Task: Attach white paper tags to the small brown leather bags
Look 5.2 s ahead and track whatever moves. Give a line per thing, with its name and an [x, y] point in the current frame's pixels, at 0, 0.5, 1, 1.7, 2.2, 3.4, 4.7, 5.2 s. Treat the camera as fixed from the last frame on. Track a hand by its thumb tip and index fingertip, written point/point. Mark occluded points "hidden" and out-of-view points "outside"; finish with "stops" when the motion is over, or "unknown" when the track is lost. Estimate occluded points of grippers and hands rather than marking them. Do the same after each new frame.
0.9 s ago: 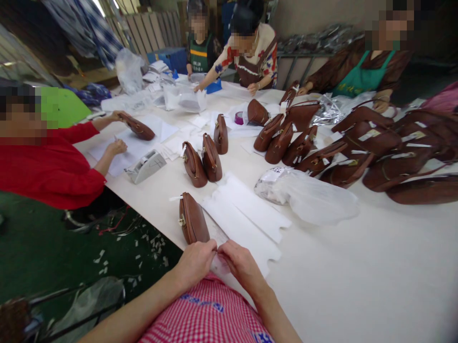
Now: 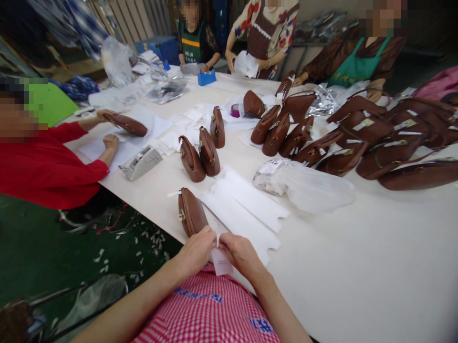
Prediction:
small brown leather bag: [192, 213] [192, 213] [192, 213] [195, 212] [196, 214] [199, 218] [173, 212] [177, 209]
white paper tag: [221, 261] [214, 248] [215, 248] [212, 240] [211, 249] [217, 243] [221, 244] [224, 252]
left hand: [214, 241]/[214, 249] [214, 235]/[211, 244] [215, 240]/[212, 248] [206, 242]/[198, 250] [199, 244]/[200, 251] [206, 226]/[205, 218] [173, 186]/[167, 171] unknown
right hand: [223, 243]/[221, 249] [216, 241]/[212, 238] [219, 237]/[219, 243] [222, 236]/[222, 243] [216, 236]/[212, 238] [219, 233]/[217, 237] [224, 232]/[220, 231] [222, 234]/[219, 237]

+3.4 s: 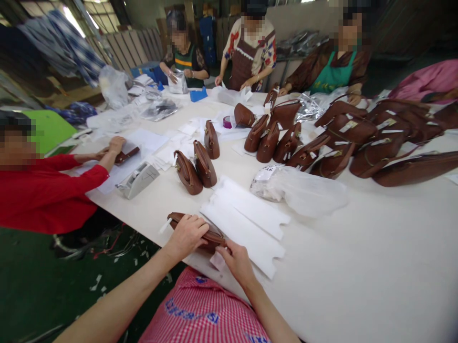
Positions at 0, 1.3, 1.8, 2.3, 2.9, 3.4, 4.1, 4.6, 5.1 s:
small brown leather bag: [198, 233] [172, 229] [176, 225] [180, 221] [179, 214] stops
white paper tag: [218, 259] [224, 259] [227, 268] hidden hidden hidden hidden hidden hidden
left hand: [206, 241]/[205, 233] [170, 201]/[164, 187] unknown
right hand: [219, 247]/[219, 252] [226, 245]/[222, 245] [224, 248]/[222, 252] [218, 250]/[218, 256] [198, 233]/[199, 237] [197, 230]/[197, 232] stops

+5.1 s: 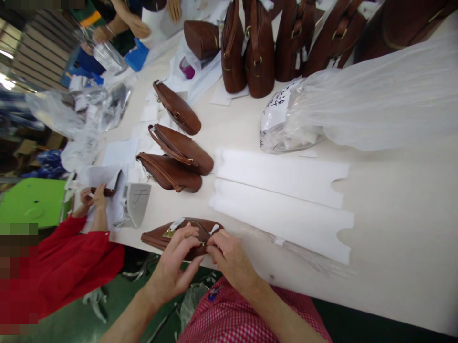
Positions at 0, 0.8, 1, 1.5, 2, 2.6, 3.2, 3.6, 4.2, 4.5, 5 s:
white paper tag: hidden hidden hidden hidden hidden [211, 244] [213, 254] [209, 255] [209, 253] [205, 259] [206, 248]
left hand: [196, 252]/[201, 248] [198, 246]/[202, 238] [198, 245]/[201, 236] [195, 243]/[203, 231] [200, 237]/[206, 241] [205, 236]/[208, 241] [212, 255]/[214, 265] [205, 250]/[210, 256] [206, 246]/[209, 254] [205, 250]/[207, 259] [204, 246]/[201, 260]
right hand: [211, 245]/[209, 254] [208, 239]/[202, 245] [205, 238]/[201, 247] [203, 238]/[205, 245] [205, 233]/[208, 238] [217, 241]/[218, 234] [212, 237]/[208, 219] [221, 231]/[218, 223] [208, 246]/[213, 235] [209, 242]/[216, 240] [208, 246]/[214, 248]

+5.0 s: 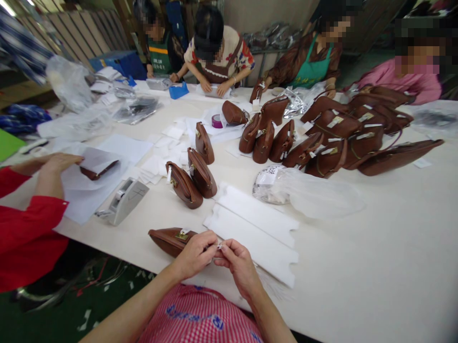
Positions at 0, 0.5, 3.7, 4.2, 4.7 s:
translucent plastic bag of tags: [308, 191] [308, 191] [296, 189] [312, 191] [329, 194]
left hand: [217, 246]/[213, 256] [216, 247]/[212, 256] [328, 226]/[317, 190] unknown
right hand: [222, 245]/[221, 251] [221, 245]/[220, 251] [317, 205]/[313, 202] unknown

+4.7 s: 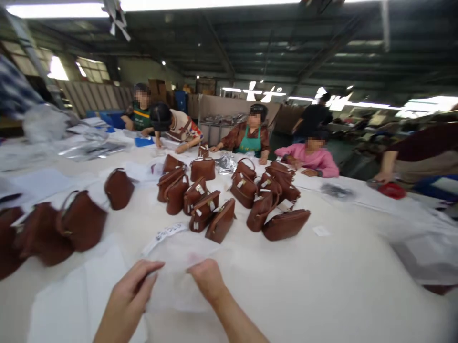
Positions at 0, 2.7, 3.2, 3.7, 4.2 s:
small brown leather bag: [286, 225] [297, 265] [277, 276] [273, 277] [272, 275]
white paper tag: [321, 231] [321, 231] [321, 231] [326, 231] outside
translucent plastic bag of tags: [182, 267] [208, 259] stops
left hand: [153, 280]/[158, 273] [286, 256]/[293, 263] [259, 260]/[268, 257] [256, 261]/[258, 260] [276, 267]/[282, 257]

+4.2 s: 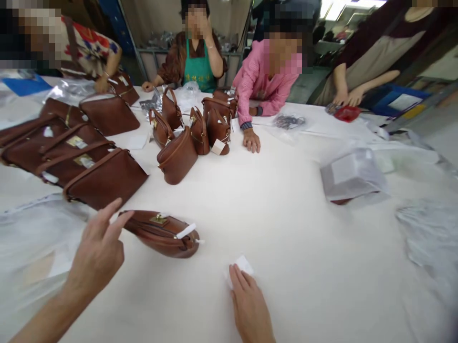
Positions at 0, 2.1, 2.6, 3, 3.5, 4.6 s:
white paper tag: [240, 270] hidden [232, 307] [218, 288] hidden hidden
left hand: [118, 239]/[134, 223] [180, 289]/[193, 268] [181, 255]/[190, 252] [181, 263]/[190, 259] [176, 258]/[189, 255] [179, 254]/[189, 257]

